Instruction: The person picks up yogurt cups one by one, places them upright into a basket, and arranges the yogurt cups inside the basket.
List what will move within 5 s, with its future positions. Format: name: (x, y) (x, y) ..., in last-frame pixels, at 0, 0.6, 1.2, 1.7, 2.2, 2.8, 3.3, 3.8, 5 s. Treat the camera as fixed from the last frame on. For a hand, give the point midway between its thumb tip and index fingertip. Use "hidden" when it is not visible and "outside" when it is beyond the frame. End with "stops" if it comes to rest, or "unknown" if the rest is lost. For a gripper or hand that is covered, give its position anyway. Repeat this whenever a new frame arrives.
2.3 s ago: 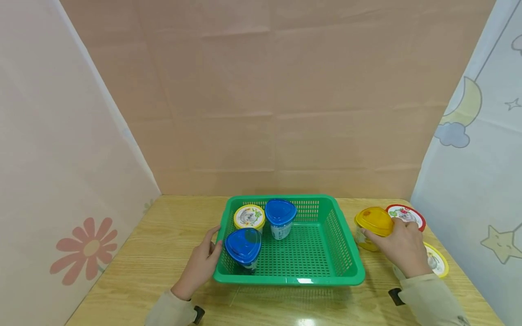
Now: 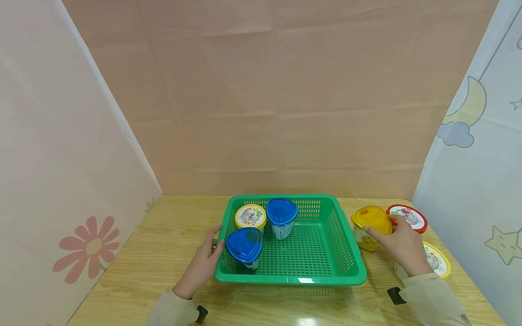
yogurt cup with yellow triangular lid: (371, 228) (373, 222) (375, 212) (370, 207) (353, 207) (325, 216) (304, 229) (289, 245) (285, 251)
right hand: (386, 224) (388, 220) (391, 210) (388, 205) (371, 206) (338, 213) (314, 225) (297, 242) (293, 249)

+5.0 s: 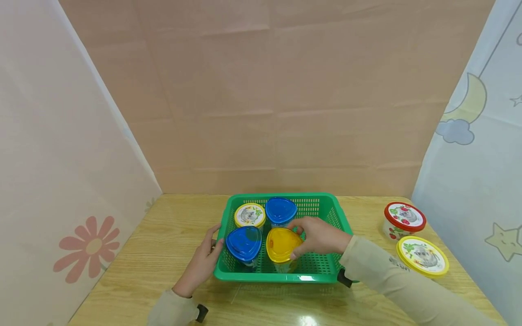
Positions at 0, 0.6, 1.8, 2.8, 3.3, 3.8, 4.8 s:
right hand: (292, 248) (288, 247) (297, 243) (375, 231) (412, 241) (424, 251) (430, 263)

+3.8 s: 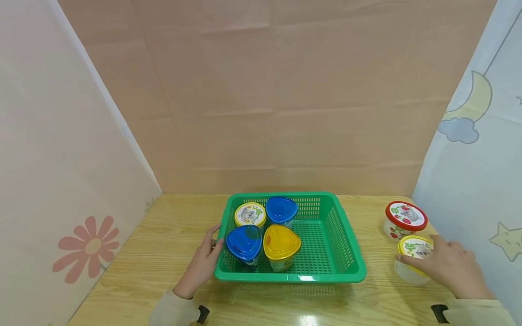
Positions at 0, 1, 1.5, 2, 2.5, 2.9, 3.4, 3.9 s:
round yogurt cup with yellow-rimmed lid: (419, 259) (418, 259) (417, 258) (414, 253) (403, 239) (390, 226) (366, 214) (343, 207)
right hand: (426, 251) (433, 263) (432, 261) (429, 253) (414, 242) (399, 225) (375, 214) (350, 208)

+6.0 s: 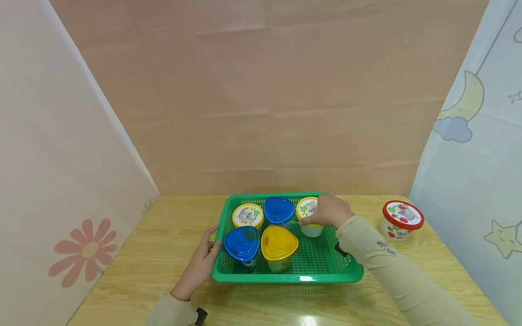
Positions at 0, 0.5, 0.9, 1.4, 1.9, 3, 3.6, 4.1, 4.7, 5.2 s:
right hand: (315, 218) (314, 223) (314, 224) (313, 224) (318, 215) (390, 213) (417, 224) (416, 225) stops

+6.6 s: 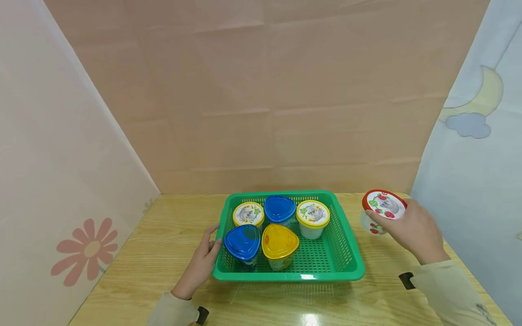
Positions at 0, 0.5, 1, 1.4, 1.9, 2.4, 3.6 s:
round yogurt cup with red-rimmed lid: (383, 211) (374, 208) (357, 213) (340, 222) (328, 230) (322, 238) hidden
right hand: (390, 209) (383, 208) (365, 213) (346, 220) (334, 230) (328, 239) unknown

